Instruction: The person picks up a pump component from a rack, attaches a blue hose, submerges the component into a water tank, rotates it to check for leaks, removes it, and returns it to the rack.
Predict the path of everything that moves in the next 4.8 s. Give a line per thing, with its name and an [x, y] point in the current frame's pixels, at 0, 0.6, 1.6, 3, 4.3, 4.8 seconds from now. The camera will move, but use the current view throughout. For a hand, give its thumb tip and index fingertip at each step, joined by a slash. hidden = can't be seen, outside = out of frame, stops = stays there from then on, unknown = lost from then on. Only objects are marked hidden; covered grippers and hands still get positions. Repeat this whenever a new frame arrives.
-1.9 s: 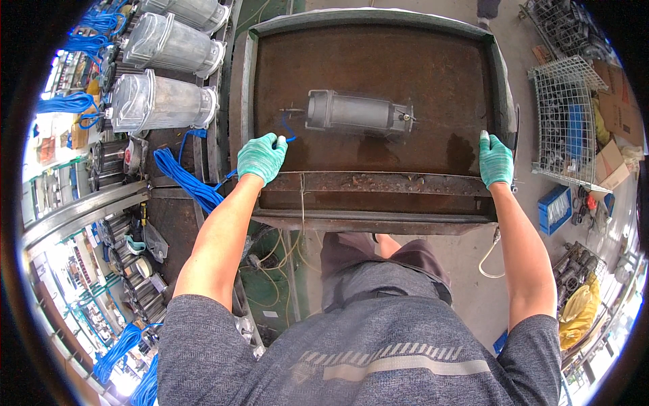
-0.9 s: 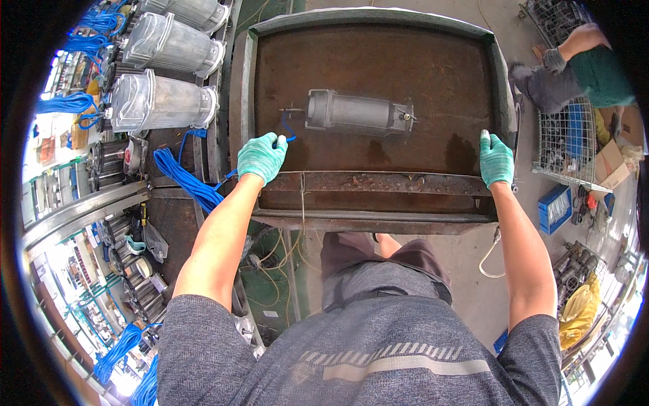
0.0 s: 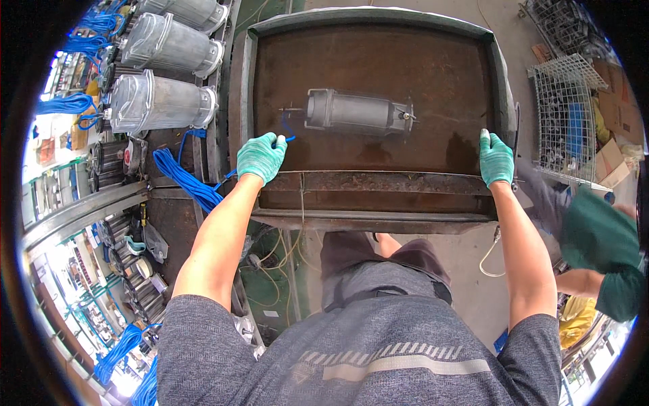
silver cylindrical pump housing: [358, 112] [358, 112] [358, 112] [358, 112] [351, 111] [340, 112]
left hand: [282, 137]/[273, 147] [281, 137]/[272, 147] [282, 137]/[272, 147] [283, 137]/[274, 147] [288, 133]/[284, 142] [289, 135]/[286, 144]
right hand: [485, 131]/[486, 142] [484, 131]/[486, 143] [484, 131]/[486, 143] [485, 131]/[486, 141] [413, 114]/[429, 118] [421, 118]/[432, 121]

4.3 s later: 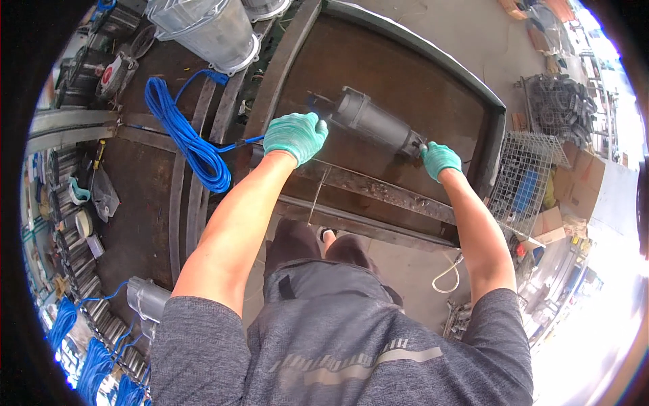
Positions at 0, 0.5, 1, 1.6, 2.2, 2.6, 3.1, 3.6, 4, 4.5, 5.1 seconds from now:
silver cylindrical pump housing: [377, 123] [376, 122] [376, 122] [387, 130] [416, 150] [460, 169] [481, 200] [439, 191] [370, 139] [380, 201] [365, 213]
coiled blue cable: [187, 137] [186, 137] [185, 137] [185, 137] [185, 136] [183, 137] [168, 139] [184, 175] [181, 163] [189, 158] [184, 144]
thin metal tube fitting: [321, 97] [321, 98] [320, 98] hidden hidden hidden hidden [318, 134] [258, 91] [264, 155] [280, 193]
left hand: [322, 121]/[310, 127] [322, 123]/[310, 129] [321, 123]/[309, 129] [321, 115]/[309, 119] [321, 111]/[309, 116] [323, 111]/[305, 111] [337, 157]/[319, 153] [222, 133]/[237, 134] [112, 118]/[145, 106] [150, 165]/[175, 167] [216, 205]/[228, 203]
right hand: [422, 145]/[431, 153] [424, 149]/[430, 155] [422, 147]/[428, 154] [436, 133]/[439, 136] [453, 132]/[459, 140] [509, 149]/[513, 161] [553, 190]/[550, 196] [509, 181]/[509, 172] [441, 140]/[442, 138] [456, 196]/[456, 192] [422, 217]/[427, 212]

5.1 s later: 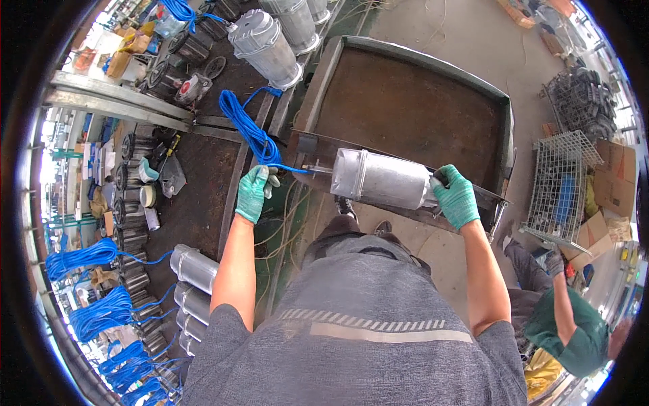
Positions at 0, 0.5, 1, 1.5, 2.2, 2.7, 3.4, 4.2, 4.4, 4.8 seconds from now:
thin metal tube fitting: [317, 168] [319, 166] [326, 167] [328, 166] [328, 167] [332, 168] [330, 168] [327, 163] [310, 148] [305, 146]
left hand: [268, 168]/[277, 173] [300, 200]/[297, 193] [318, 178]/[317, 161] [320, 175]/[317, 165] [321, 173]/[326, 158] [327, 162]/[323, 151] [323, 170]/[328, 162] [316, 150]/[311, 164] [302, 139]/[302, 153] [333, 167]/[329, 152]

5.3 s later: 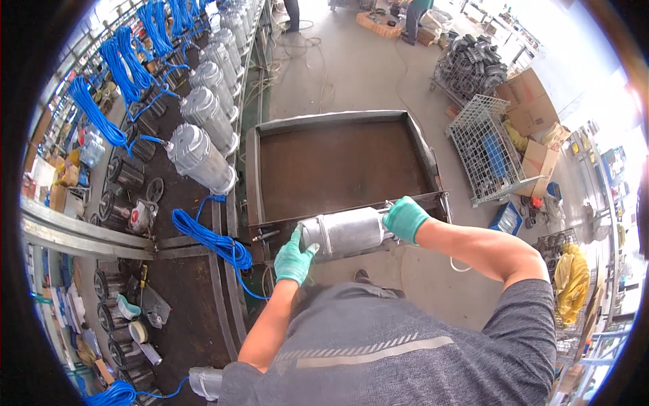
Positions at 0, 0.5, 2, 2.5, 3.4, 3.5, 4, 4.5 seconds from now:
left hand: [317, 248]/[299, 226] [317, 248]/[298, 226] [316, 247]/[298, 225] [316, 247]/[298, 224] [315, 247]/[297, 224] [314, 247]/[296, 224] [311, 247]/[293, 224] [220, 248]/[202, 253]
right hand: [398, 227]/[395, 222] [394, 226]/[396, 222] [397, 222]/[395, 208] [404, 228]/[402, 209] [404, 220]/[399, 215] [415, 208]/[414, 202] [447, 212]/[448, 213] [437, 213]/[440, 215]

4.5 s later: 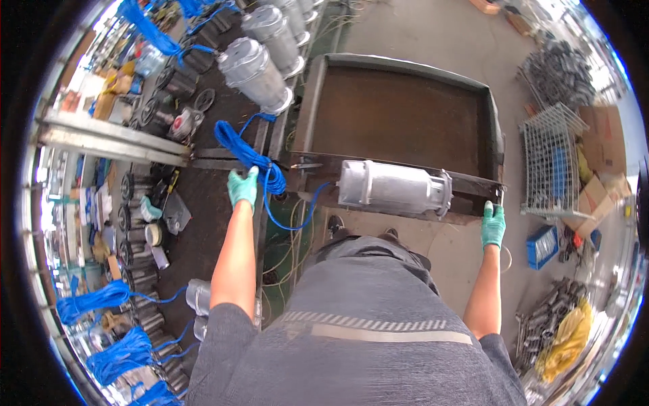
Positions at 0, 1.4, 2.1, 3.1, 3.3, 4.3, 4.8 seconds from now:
silver cylindrical pump housing: [391, 188] [285, 262] [222, 265] [214, 271] stops
coiled blue cable: [249, 157] [98, 308] [111, 326] [74, 285] [73, 287] [88, 275] [82, 276]
left hand: [256, 169]/[237, 170] [50, 293]/[45, 284] [99, 302]/[83, 305] [103, 270]/[97, 280] [93, 262]/[88, 271] [105, 263]/[98, 279] [125, 254]/[120, 256]
right hand: [488, 202]/[490, 206] [379, 205]/[375, 212] [251, 260]/[254, 259] [339, 177]/[340, 189] [356, 173]/[354, 186] [430, 238]/[431, 248] [441, 265]/[438, 270]

